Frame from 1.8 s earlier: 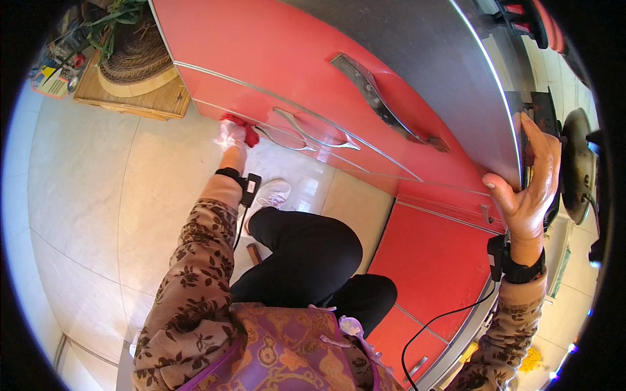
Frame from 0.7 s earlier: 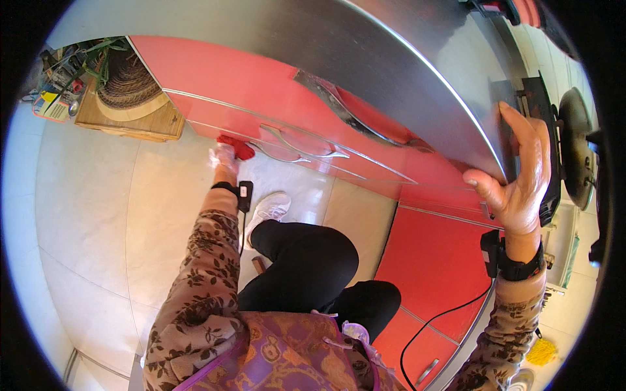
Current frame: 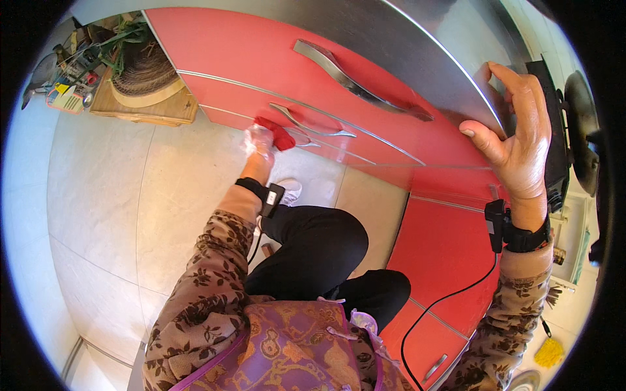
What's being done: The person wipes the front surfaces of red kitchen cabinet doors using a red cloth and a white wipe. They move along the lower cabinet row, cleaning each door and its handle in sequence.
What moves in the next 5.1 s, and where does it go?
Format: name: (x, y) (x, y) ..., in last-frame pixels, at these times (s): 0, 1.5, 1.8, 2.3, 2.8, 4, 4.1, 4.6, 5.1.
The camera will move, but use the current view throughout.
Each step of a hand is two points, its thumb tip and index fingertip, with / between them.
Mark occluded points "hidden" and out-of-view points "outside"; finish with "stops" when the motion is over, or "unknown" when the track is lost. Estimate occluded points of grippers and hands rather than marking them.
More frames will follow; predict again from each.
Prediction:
red cloth bunched with white wipe: (275, 134) (228, 123) (213, 118) (269, 139) (283, 150) (272, 126) (272, 125) (261, 123) (306, 115)
left hand: (256, 123)/(257, 127) (221, 115)/(221, 111) (216, 108)/(212, 106) (263, 125)/(273, 127) (280, 144)/(280, 139) (266, 128)/(265, 126) (273, 127)/(272, 126) (256, 126)/(258, 122) (303, 128)/(294, 121)
right hand: (459, 127)/(492, 68) (466, 128)/(505, 64) (468, 126)/(506, 54) (467, 132)/(509, 46) (458, 112)/(496, 50) (428, 245)/(436, 235) (423, 252)/(430, 243) (408, 266)/(415, 256) (406, 273)/(415, 263)

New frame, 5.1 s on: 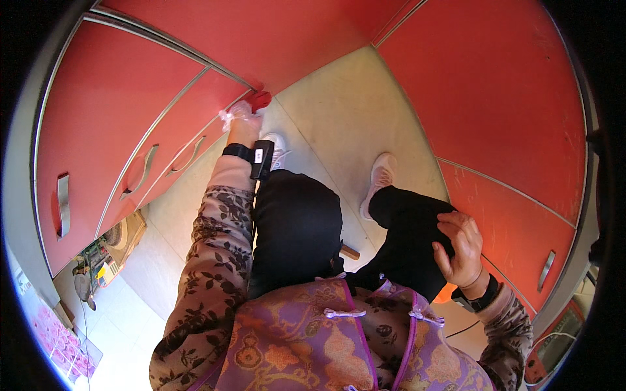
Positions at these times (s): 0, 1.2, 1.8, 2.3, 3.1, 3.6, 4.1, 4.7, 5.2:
red cloth bunched with white wipe: (256, 102) (249, 122) (226, 137) (267, 113) (230, 10) (265, 3) (272, 24) (287, 34) (322, 10)
left hand: (261, 115)/(250, 115) (253, 132)/(249, 127) (235, 150)/(225, 149) (262, 108)/(268, 104) (241, 78)/(227, 62) (267, 56)/(286, 16) (283, 52)/(286, 35) (284, 60)/(286, 42) (295, 15)/outside
right hand: (436, 245)/(443, 229) (443, 254)/(450, 239) (431, 281)/(440, 268) (447, 231)/(454, 218) (444, 178)/(451, 170) (478, 109)/(478, 104) (468, 68)/(464, 62) (492, 127)/(490, 114) (487, 118)/(484, 104)

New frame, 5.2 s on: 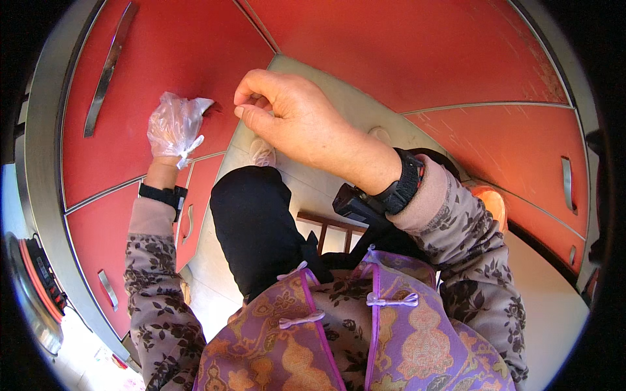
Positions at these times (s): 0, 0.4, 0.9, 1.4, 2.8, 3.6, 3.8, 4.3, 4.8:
red cloth bunched with white wipe: (199, 108) (220, 94) (236, 91) (235, 83) (189, 96) (132, 103) (134, 98) (200, 2) (164, 24)
left hand: (186, 119)/(197, 98) (190, 111)/(190, 96) (222, 99)/(224, 71) (227, 98)/(217, 55) (188, 101)/(182, 95) (139, 114)/(131, 105) (145, 118)/(132, 95) (201, 42)/(191, 7) (182, 43)/(175, 24)
right hand: (241, 110)/(245, 103) (257, 104)/(261, 77) (249, 113)/(253, 100) (243, 101)/(244, 81) (232, 121)/(240, 112) (233, 120)/(238, 110) (237, 125)/(241, 116) (226, 131)/(231, 119) (167, 208)/(161, 185)

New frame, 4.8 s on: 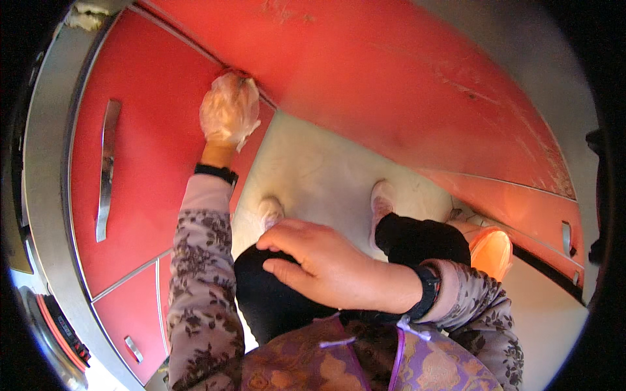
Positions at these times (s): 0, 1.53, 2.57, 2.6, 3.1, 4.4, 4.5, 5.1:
red cloth bunched with white wipe: (235, 78) (227, 178) (236, 167) (236, 171) hidden hidden hidden (246, 158)
left hand: (250, 102)/(246, 81) (232, 190)/(223, 173) (239, 178)/(239, 166) (237, 183)/(238, 171) (226, 224)/(225, 211) (235, 195)/(235, 181) (231, 204)/(232, 189) (253, 176)/(246, 164)
right hand: (271, 264)/(265, 245) (551, 168)/(578, 111) unknown

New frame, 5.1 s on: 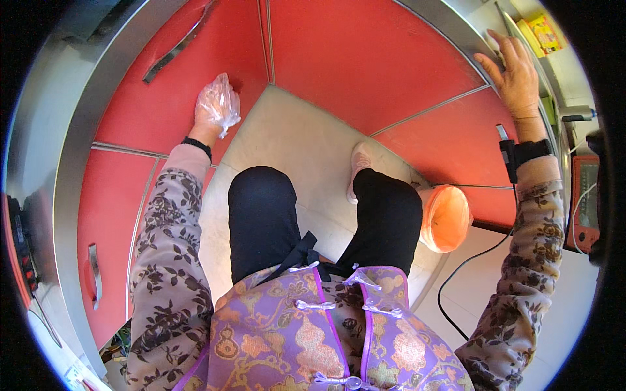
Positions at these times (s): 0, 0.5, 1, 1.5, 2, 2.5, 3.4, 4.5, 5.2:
red cloth bunched with white wipe: (225, 86) (211, 155) (215, 138) (212, 139) (217, 115) (213, 117) (217, 121) (218, 112) (221, 114)
left hand: (231, 105)/(225, 92) (210, 158)/(209, 153) (215, 145)/(210, 142) (215, 152)/(209, 142) (219, 136)/(213, 121) (215, 134)/(208, 117) (216, 133)/(210, 124) (218, 127)/(212, 119) (218, 136)/(215, 115)
right hand: (479, 52)/(490, 29) (403, 210)/(396, 198) (395, 193)/(394, 188) (398, 203)/(398, 194) (394, 201)/(396, 193) (391, 200)/(394, 192) (393, 203)/(395, 195) (400, 202)/(400, 192) (393, 200)/(395, 193)

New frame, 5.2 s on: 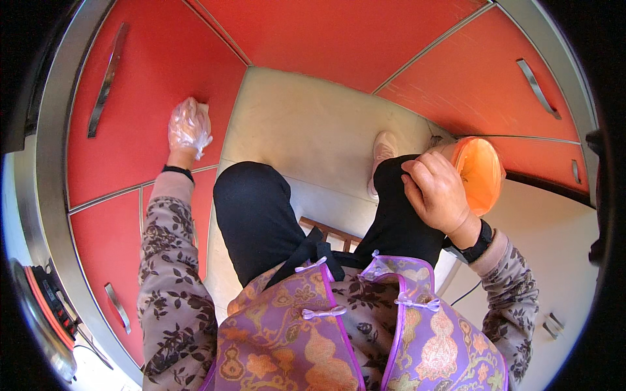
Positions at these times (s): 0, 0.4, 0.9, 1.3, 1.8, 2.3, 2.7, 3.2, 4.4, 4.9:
red cloth bunched with white wipe: (201, 109) (202, 157) (191, 126) (199, 160) (200, 145) (200, 144) (198, 147) (196, 130) (160, 148) (233, 32)
left hand: (203, 133)/(195, 112) (205, 167)/(199, 163) (190, 137)/(185, 125) (204, 165)/(194, 157) (205, 159)/(195, 145) (202, 151)/(195, 148) (203, 155)/(195, 149) (202, 146)/(190, 131) (160, 162)/(150, 151) (226, 26)/(226, 33)
right hand: (408, 180)/(410, 172) (413, 174)/(417, 167) (411, 176)/(414, 167) (410, 174)/(411, 165) (410, 174)/(411, 163) (409, 174)/(411, 163) (406, 175)/(409, 166) (408, 175)/(411, 167) (408, 164)/(413, 160) (453, 193)/(455, 185)

